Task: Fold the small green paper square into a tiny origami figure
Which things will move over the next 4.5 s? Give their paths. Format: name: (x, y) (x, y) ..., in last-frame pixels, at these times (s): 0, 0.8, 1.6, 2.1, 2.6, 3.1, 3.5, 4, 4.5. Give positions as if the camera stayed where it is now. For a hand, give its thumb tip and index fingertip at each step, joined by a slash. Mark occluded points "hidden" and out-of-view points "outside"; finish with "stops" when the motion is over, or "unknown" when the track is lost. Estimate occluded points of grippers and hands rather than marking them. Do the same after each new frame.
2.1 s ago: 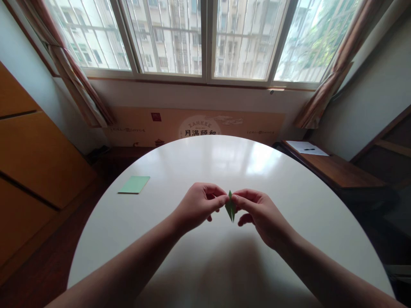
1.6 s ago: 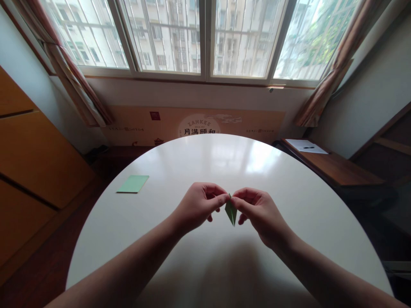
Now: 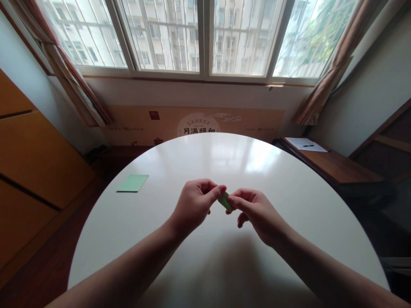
folded green origami paper: (224, 200) (217, 189) (230, 188) (228, 187) (227, 190) stops
left hand: (228, 188)/(222, 200) (219, 178)/(214, 191) (235, 194)/(231, 200) (232, 192)/(230, 198) (227, 188)/(230, 192) (228, 192)/(231, 194) (229, 192)/(231, 195) (225, 189)/(225, 192) (226, 190)/(226, 193)
right hand: (226, 197)/(228, 207) (227, 210)/(227, 214) (235, 186)/(236, 190) (231, 191)/(230, 196) (232, 193)/(230, 186) (230, 193)/(229, 188) (229, 195)/(228, 189) stops

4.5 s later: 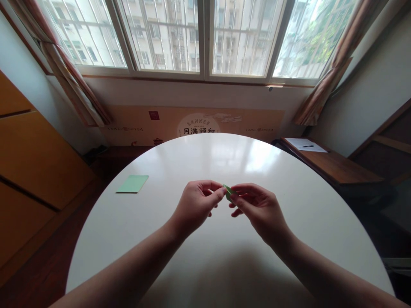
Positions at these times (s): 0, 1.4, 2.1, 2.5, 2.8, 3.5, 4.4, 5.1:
folded green origami paper: (229, 193) (233, 197) (233, 203) (231, 195) (229, 197) (228, 202) (227, 204) (233, 195)
left hand: (227, 191)/(228, 194) (228, 202)/(228, 205) (225, 202)/(223, 202) (228, 196)/(224, 202) (224, 200)/(222, 204) (231, 200)/(228, 204) (222, 206)/(221, 206) (232, 197)/(228, 204)
right hand: (230, 197)/(230, 192) (228, 205)/(228, 207) (231, 211)/(233, 216) (230, 197)/(228, 202) (231, 197)/(230, 203) (227, 204)/(228, 203) (228, 201)/(229, 204) (232, 195)/(230, 192)

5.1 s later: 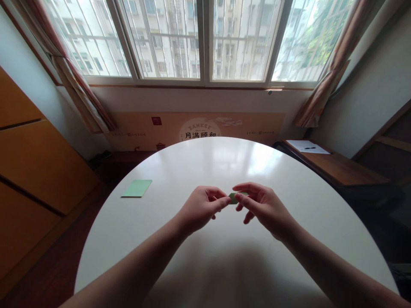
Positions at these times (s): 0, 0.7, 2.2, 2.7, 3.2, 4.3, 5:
folded green origami paper: (234, 198) (229, 202) (223, 204) (224, 200) (223, 200) (224, 199) (227, 202)
left hand: (233, 200)/(230, 207) (230, 196)/(229, 204) (224, 191)/(223, 198) (230, 200)/(226, 206) (228, 198)/(225, 205) (231, 196)/(224, 206) (228, 205)/(221, 208)
right hand: (233, 198)/(231, 195) (230, 200)/(231, 207) (226, 208)/(226, 211) (225, 206)/(227, 208) (226, 208)/(227, 213) (231, 192)/(231, 198) (226, 203)/(226, 206)

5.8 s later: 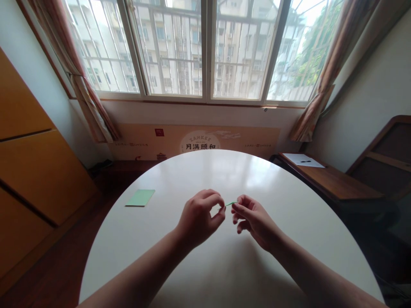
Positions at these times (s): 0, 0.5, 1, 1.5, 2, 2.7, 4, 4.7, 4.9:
left hand: (220, 208)/(223, 212) (227, 208)/(227, 213) (224, 204)/(227, 203) (227, 205)/(230, 209) (226, 203)/(229, 207) (232, 210)/(234, 212) (228, 207)/(230, 205) (229, 208)/(235, 206) (230, 210)/(237, 207)
right hand: (231, 204)/(236, 207) (231, 206)/(226, 208) (231, 207)/(226, 208) (231, 206)/(227, 209) (230, 208)/(227, 209) (234, 207)/(232, 212) (231, 208)/(227, 207) stops

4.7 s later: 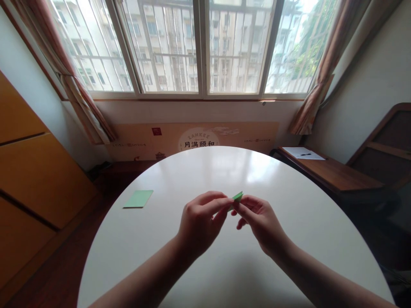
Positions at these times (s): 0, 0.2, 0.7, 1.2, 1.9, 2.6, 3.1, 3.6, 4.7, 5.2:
folded green origami paper: (236, 198) (236, 199) (233, 207) (232, 207) (234, 210) (232, 214) (234, 205) (234, 207) (237, 212) (233, 205)
left hand: (228, 207)/(235, 204) (229, 209)/(237, 206) (229, 210)/(232, 208) (235, 210)/(227, 207) (235, 210)/(231, 210) (231, 215)/(228, 213) (234, 210)/(231, 216) (235, 211)/(233, 217) (237, 217)/(235, 224) (233, 209)/(230, 220)
right hand: (232, 205)/(228, 205) (232, 205)/(229, 205) (232, 205)/(227, 210) (232, 207)/(225, 211) (235, 211)/(232, 218) (232, 215)/(231, 222) (233, 209)/(232, 212) (234, 209)/(230, 210) (236, 206)/(236, 213) (234, 207)/(232, 210)

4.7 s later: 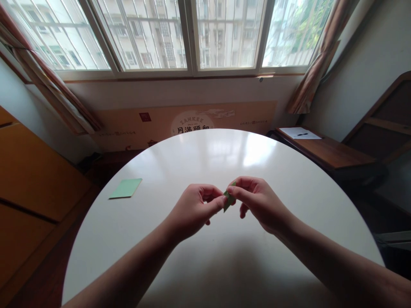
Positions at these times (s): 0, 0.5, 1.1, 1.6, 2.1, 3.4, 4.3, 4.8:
folded green origami paper: (229, 196) (225, 189) (222, 197) (225, 197) (224, 202) (228, 195) (225, 192) (220, 191)
left hand: (229, 201)/(227, 209) (225, 194)/(222, 205) (222, 193)/(222, 200) (221, 192)/(224, 199) (218, 203)/(222, 210) (226, 201)/(225, 207) (229, 193)/(225, 201) (225, 190)/(223, 194)
right hand: (227, 190)/(228, 197) (226, 191)/(223, 195) (221, 197)/(221, 204) (225, 200)/(225, 204) (225, 205)/(225, 211) (225, 194)/(228, 201) (225, 190)/(224, 194) (222, 191)/(219, 194)

